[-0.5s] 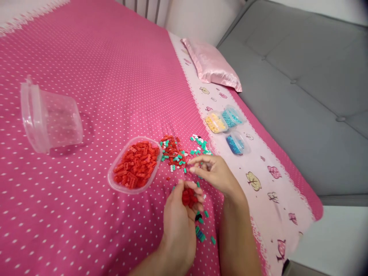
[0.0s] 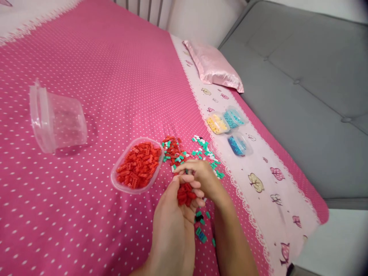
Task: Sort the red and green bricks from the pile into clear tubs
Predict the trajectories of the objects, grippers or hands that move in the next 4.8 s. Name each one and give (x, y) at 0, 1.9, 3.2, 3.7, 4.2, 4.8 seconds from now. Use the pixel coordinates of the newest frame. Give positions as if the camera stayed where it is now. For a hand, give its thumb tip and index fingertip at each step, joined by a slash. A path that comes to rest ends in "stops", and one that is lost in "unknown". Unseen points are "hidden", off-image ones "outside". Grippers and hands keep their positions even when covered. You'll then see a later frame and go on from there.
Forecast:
right hand: (179, 174)/(174, 174) (173, 124)/(151, 115) (196, 154)/(191, 145) (197, 157)/(194, 155) (199, 157)/(197, 151) (192, 160)/(190, 151)

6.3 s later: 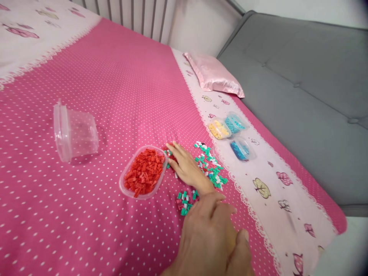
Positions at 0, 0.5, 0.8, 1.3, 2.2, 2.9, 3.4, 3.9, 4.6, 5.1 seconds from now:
oval clear tub of red bricks: (144, 172) (144, 172) (144, 172) (144, 172) (167, 173) (164, 183) (164, 172) (159, 179) (162, 175) (165, 173)
clear oval lid: hidden hidden hidden hidden (200, 144) (190, 158) (187, 142) (159, 162) (162, 169) (165, 170)
pile of loose red, green and white bricks: (197, 166) (188, 164) (188, 165) (194, 188) stops
left hand: (240, 234)/(239, 212) (222, 212)/(227, 196) (224, 211)/(227, 195) (221, 211)/(226, 194) (167, 183)/(165, 159) (154, 203)/(153, 158) (145, 183)/(144, 156) (150, 192)/(149, 174) (149, 170)/(147, 175) (149, 168)/(146, 170)
right hand: (170, 159)/(167, 145) (178, 167)/(169, 157) (188, 167)/(179, 160) (222, 164)/(220, 160) (216, 149)/(214, 144) (205, 151)/(201, 145) (207, 149)/(204, 133) (178, 175)/(158, 175) (174, 192)/(164, 191) (185, 155)/(179, 150)

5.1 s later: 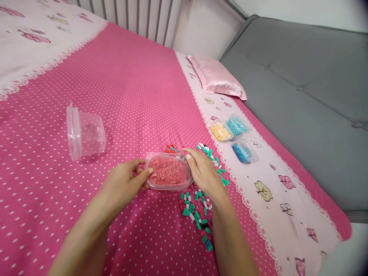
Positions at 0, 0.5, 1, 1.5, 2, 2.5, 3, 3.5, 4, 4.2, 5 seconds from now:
clear oval lid: (168, 170) (167, 170) (168, 165) (167, 165) (168, 165) (176, 156) (168, 152) (167, 164) (165, 169) (165, 167) (185, 151)
left hand: (154, 167)/(151, 170) (156, 164)/(152, 167) (155, 161)/(150, 161) (154, 161)/(150, 161) (155, 158)/(150, 154) (149, 152)/(151, 153) (146, 149)/(151, 156) (157, 159)/(151, 155) (155, 155)/(154, 158) (157, 158)/(153, 157) (149, 150)/(154, 160)
right hand: (189, 156)/(182, 151) (187, 161)/(180, 165) (187, 154)/(182, 160) (185, 154)/(182, 161) (188, 154)/(180, 154) (195, 151)/(193, 149) (192, 156)/(191, 158) (176, 179)/(178, 173) (164, 195)/(168, 150) (164, 191)/(170, 148) (186, 170)/(188, 138)

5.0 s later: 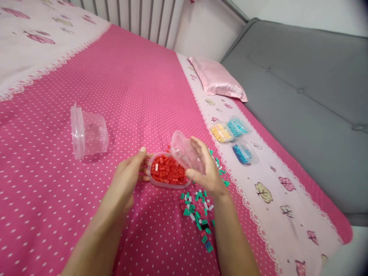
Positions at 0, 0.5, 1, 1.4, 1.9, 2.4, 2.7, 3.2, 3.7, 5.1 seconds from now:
oval clear tub of red bricks: (169, 170) (169, 170) (169, 173) (168, 170) (171, 171) (171, 171) (165, 171) (160, 173) (154, 171) (230, 148)
clear oval lid: (186, 152) (207, 142) (179, 152) (169, 165) (171, 168) (171, 169) (165, 168) (160, 170) (154, 167) (234, 145)
left hand: (152, 150)/(156, 160) (149, 149)/(155, 159) (144, 146)/(154, 159) (153, 152)/(155, 163) (160, 158)/(158, 157) (161, 160)/(159, 159) (152, 160)/(151, 159) (146, 160)/(149, 159) (148, 161)/(151, 156) (151, 151)/(148, 149)
right hand: (188, 169)/(190, 139) (231, 143)/(191, 148) (187, 168)/(187, 164) (178, 173)/(186, 164) (181, 177)/(190, 167) (187, 168)/(190, 173) (185, 168)/(188, 169) (180, 170)/(181, 169) (150, 185)/(164, 153) (226, 158)/(243, 141)

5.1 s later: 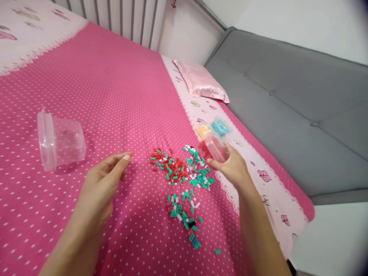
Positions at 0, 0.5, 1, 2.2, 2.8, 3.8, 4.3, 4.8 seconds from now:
oval clear tub of red bricks: (212, 150) (236, 145) (233, 145) (236, 148) stops
clear oval lid: (215, 146) (238, 142) (235, 142) (238, 146) stops
left hand: (133, 158)/(131, 156) (137, 159)/(131, 156) (137, 159)/(133, 157) (142, 165)/(139, 161) (134, 174)/(140, 166) (140, 175)/(145, 166) (139, 174)/(144, 166) (138, 169)/(146, 162)
right hand: (209, 159)/(224, 141) (232, 149)/(246, 144) (227, 146)/(246, 138) (184, 153)/(184, 146) (154, 171)/(151, 164) (198, 169)/(196, 168) (185, 163)/(184, 160) (151, 160)/(149, 160)

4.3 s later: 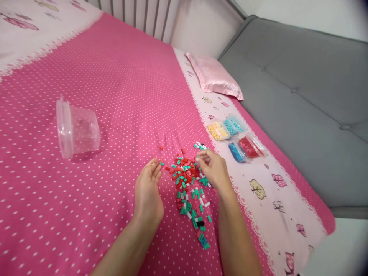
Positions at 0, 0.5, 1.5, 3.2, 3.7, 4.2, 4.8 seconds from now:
empty clear lidded tub: (78, 128) (78, 128) (78, 128) (78, 128) hidden hidden (186, 170)
pile of loose red, green and white bricks: (190, 178) (189, 177) (195, 179) (200, 174) stops
left hand: (151, 167)/(155, 159) (150, 161)/(157, 155) (160, 164)/(168, 160) unknown
right hand: (197, 159)/(196, 156) (161, 153)/(160, 153) (187, 224)/(214, 205) (223, 158)/(220, 150) (214, 156)/(208, 151) (228, 151)/(222, 145) (207, 187)/(194, 147)

